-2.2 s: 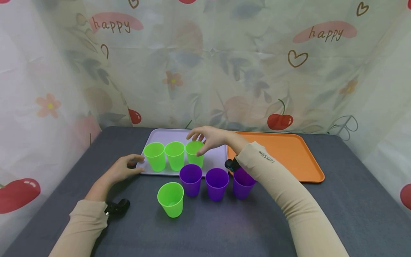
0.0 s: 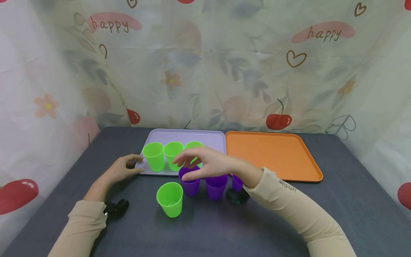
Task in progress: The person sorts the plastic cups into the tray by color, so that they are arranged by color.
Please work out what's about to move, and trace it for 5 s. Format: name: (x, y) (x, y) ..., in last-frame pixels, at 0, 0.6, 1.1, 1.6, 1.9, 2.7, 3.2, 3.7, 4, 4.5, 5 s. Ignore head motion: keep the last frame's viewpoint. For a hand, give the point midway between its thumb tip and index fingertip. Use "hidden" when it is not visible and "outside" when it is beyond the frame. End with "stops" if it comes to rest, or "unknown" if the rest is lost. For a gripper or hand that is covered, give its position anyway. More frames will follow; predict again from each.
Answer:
green plastic cup: (170, 199) (170, 199) (170, 199) (170, 199) (170, 199) (171, 194) (175, 187) (181, 180) (185, 176) (195, 168) (206, 155)
right hand: (180, 170) (175, 187) (172, 191) (170, 192) (170, 193) (171, 187) (175, 179) (181, 172) (187, 168) (197, 160) (209, 147)

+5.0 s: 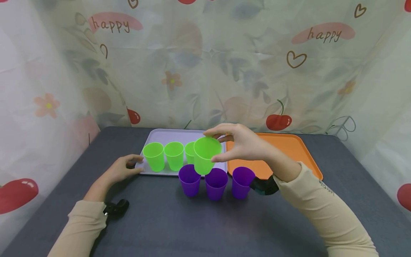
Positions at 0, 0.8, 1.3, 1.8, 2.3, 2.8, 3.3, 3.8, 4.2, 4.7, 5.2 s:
green plastic cup: (206, 155) (222, 142) (222, 146) (221, 148) (219, 153) (217, 153) stops
right hand: (209, 147) (224, 135) (224, 139) (223, 139) (220, 144) (217, 145) (216, 147) (215, 147) (219, 141) (239, 138) (272, 143)

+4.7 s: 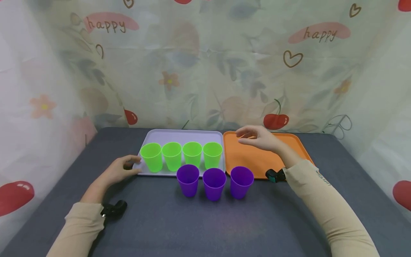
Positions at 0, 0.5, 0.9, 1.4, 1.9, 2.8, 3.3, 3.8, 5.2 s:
purple plastic cup: (188, 181) (188, 181) (188, 181) (188, 181) (188, 181) (188, 181) (188, 181) (188, 181) (185, 164)
left hand: (145, 163) (145, 163) (144, 163) (145, 163) (144, 163) (162, 153) (188, 168) (192, 172) (187, 158)
right hand: (236, 138) (270, 143) (291, 151) (304, 160) (305, 169) stops

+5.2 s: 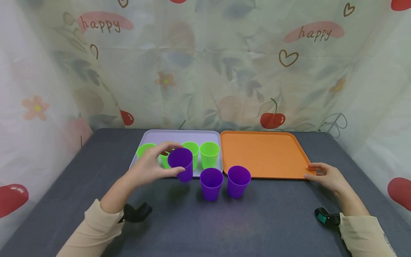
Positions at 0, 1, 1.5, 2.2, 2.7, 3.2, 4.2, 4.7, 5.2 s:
purple plastic cup: (182, 164) (206, 141) (222, 141) (231, 145) (234, 148) (234, 153) stops
left hand: (184, 158) (209, 137) (224, 136) (234, 140) (237, 143) (238, 147) (239, 147) (237, 142) (224, 153)

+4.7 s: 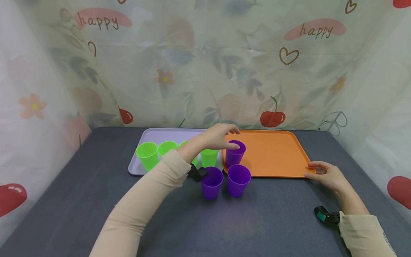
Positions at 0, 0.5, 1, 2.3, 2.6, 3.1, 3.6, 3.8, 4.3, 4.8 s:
purple plastic cup: (211, 183) (211, 183) (211, 183) (211, 183) (211, 183) (210, 180) (210, 177) (210, 174) (210, 168) (215, 158)
left hand: (237, 141) (224, 152) (213, 172) (212, 175) (212, 175) (212, 172) (211, 169) (211, 167) (211, 161) (215, 152)

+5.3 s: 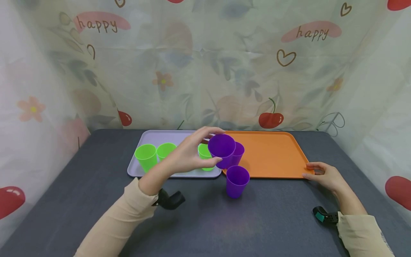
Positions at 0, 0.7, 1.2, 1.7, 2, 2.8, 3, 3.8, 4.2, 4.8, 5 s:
purple plastic cup: (222, 151) (234, 142) (247, 142) (257, 143) (257, 144) (257, 148) (255, 150) (255, 155) stops
left hand: (222, 146) (233, 137) (245, 138) (255, 139) (254, 139) (255, 143) (254, 145) stops

